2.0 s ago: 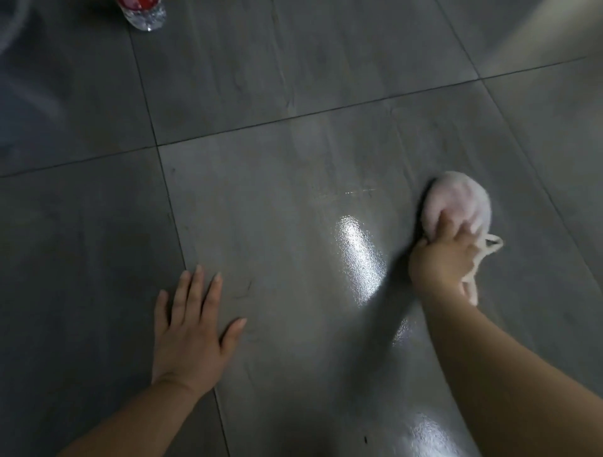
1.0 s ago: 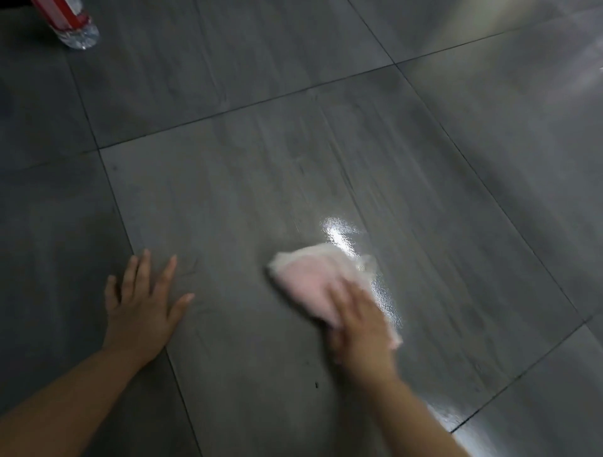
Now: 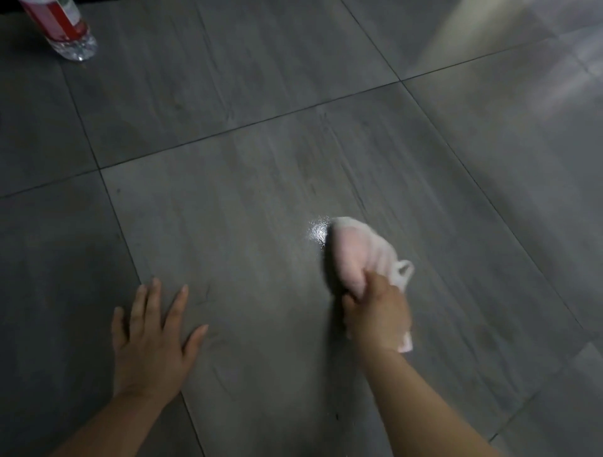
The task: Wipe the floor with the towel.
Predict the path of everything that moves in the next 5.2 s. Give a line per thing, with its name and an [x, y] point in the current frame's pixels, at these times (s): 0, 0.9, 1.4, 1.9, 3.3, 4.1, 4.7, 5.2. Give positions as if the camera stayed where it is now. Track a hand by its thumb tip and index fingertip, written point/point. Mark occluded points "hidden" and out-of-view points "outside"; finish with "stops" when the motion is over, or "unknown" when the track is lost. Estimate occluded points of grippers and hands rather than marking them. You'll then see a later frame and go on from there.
pink towel with white trim: [369, 271] [429, 236] [295, 182] [278, 261] [286, 329] [304, 236] [311, 329] [291, 357]
left hand: [205, 310]/[181, 304] [220, 262]/[200, 240] [214, 259]/[197, 237] [218, 259]/[193, 238] [200, 324]/[182, 304] [196, 324]/[183, 301] [191, 341]/[183, 301] [194, 339]/[185, 302]
right hand: [347, 293]/[361, 279] [405, 232]/[426, 218] [294, 195]/[294, 167] [268, 292]/[272, 247] [276, 359]/[274, 312] [317, 265]/[306, 239] [327, 360]/[309, 316] [278, 409]/[278, 353]

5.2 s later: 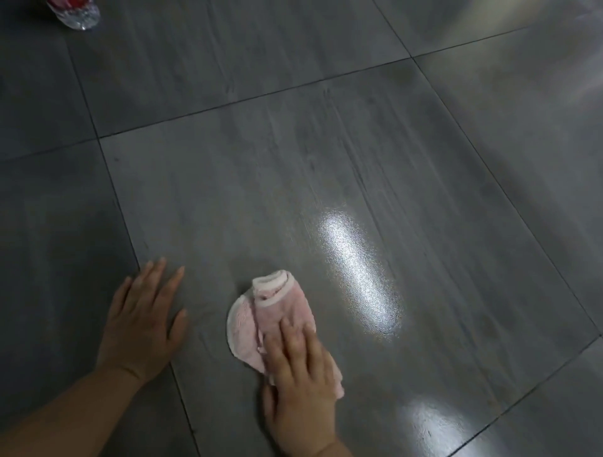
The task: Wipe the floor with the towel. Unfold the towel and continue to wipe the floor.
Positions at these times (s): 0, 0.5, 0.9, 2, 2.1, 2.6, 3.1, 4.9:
pink towel with white trim: [279, 330] [269, 212] [429, 311] hidden hidden hidden hidden outside
left hand: [183, 307]/[177, 271] [182, 308]/[176, 271] [174, 309]/[163, 275] unknown
right hand: [263, 378]/[266, 325] [259, 237]/[259, 195] [428, 342]/[425, 295] unknown

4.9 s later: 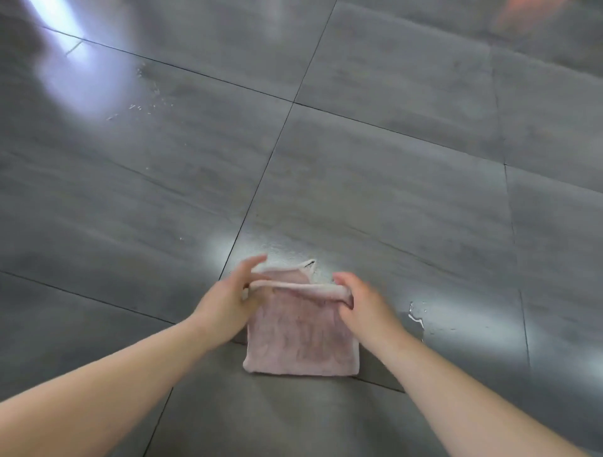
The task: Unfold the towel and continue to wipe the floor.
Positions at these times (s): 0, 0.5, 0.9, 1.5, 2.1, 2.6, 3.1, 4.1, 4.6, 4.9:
pink towel with white trim: [301, 325] [308, 310] [352, 315] [430, 323] [459, 364] [305, 301] [227, 259] [192, 203] [183, 277] [264, 268]
left hand: [265, 289]/[274, 258] [249, 301]/[242, 289] [252, 293]/[245, 284] [249, 292]/[243, 278] [254, 297]/[245, 284] [222, 296]/[223, 287] [117, 307]/[101, 302] [100, 304]/[91, 300] [100, 301]/[91, 302] [104, 307]/[106, 308]
right hand: [342, 296]/[320, 273] [287, 322]/[284, 300] unknown

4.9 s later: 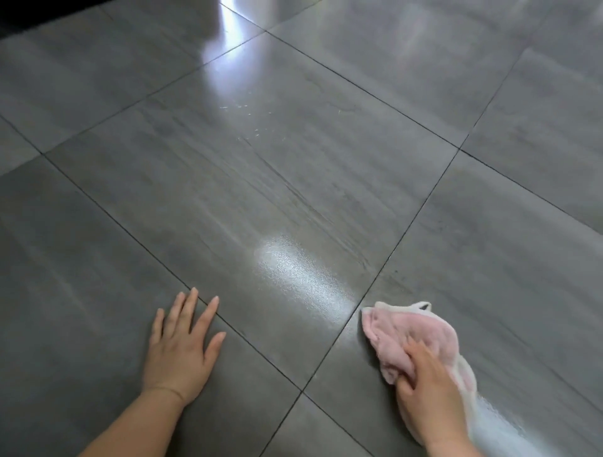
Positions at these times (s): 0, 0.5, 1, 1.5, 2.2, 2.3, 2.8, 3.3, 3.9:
pink towel with white trim: [419, 356] outside hidden hidden [403, 103] [402, 100] [298, 56] [265, 88] [318, 105]
left hand: [222, 321]/[215, 314] [146, 395]/[165, 366] unknown
right hand: [393, 366]/[377, 338] outside unknown

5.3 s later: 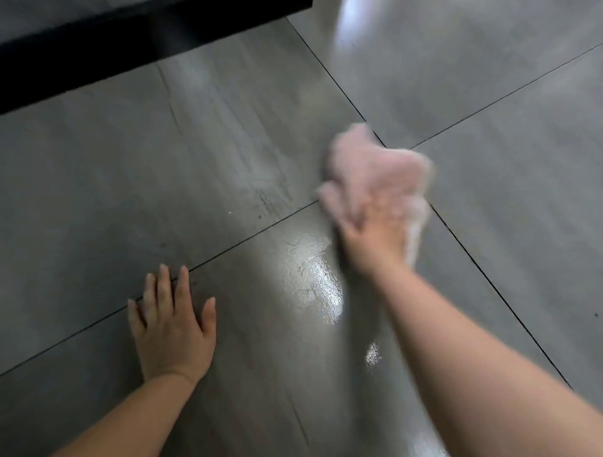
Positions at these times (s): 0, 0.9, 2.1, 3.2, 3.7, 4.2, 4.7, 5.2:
pink towel with white trim: [377, 191] [319, 278] outside [413, 219] [556, 249] outside [308, 292] [532, 353]
left hand: [210, 298]/[179, 276] [209, 295]/[179, 268] [443, 385]/[414, 320] [400, 288]/[359, 269] [387, 278]/[351, 257] [392, 287]/[374, 241] [246, 317]/[207, 257] [246, 317]/[205, 259]
right hand: [337, 202]/[361, 172] [309, 312]/[313, 297] outside [405, 235]/[408, 203] [514, 239]/[549, 232] [582, 389]/outside [283, 341]/[294, 305] [474, 355]/[514, 334]

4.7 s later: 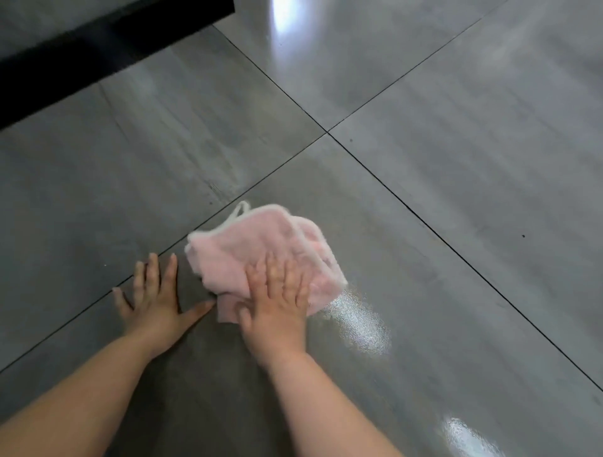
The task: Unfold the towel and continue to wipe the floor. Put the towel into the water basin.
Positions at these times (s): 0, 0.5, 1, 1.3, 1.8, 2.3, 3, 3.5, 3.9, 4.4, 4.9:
pink towel with white trim: [264, 262] [464, 275] [519, 324] [360, 303] [440, 316] [299, 313] [349, 268] hidden hidden hidden hidden
left hand: [211, 295]/[167, 248] [211, 294]/[164, 249] [213, 299]/[171, 252] [216, 296]/[172, 251] [212, 294]/[177, 254] [207, 299]/[192, 263] [187, 333]/[194, 281] unknown
right hand: [244, 307]/[256, 278] [417, 287]/[452, 264] [495, 354]/[508, 312] [327, 350]/[347, 314] [419, 361]/[442, 299] [294, 367]/[301, 318] [348, 302]/[332, 312] unknown

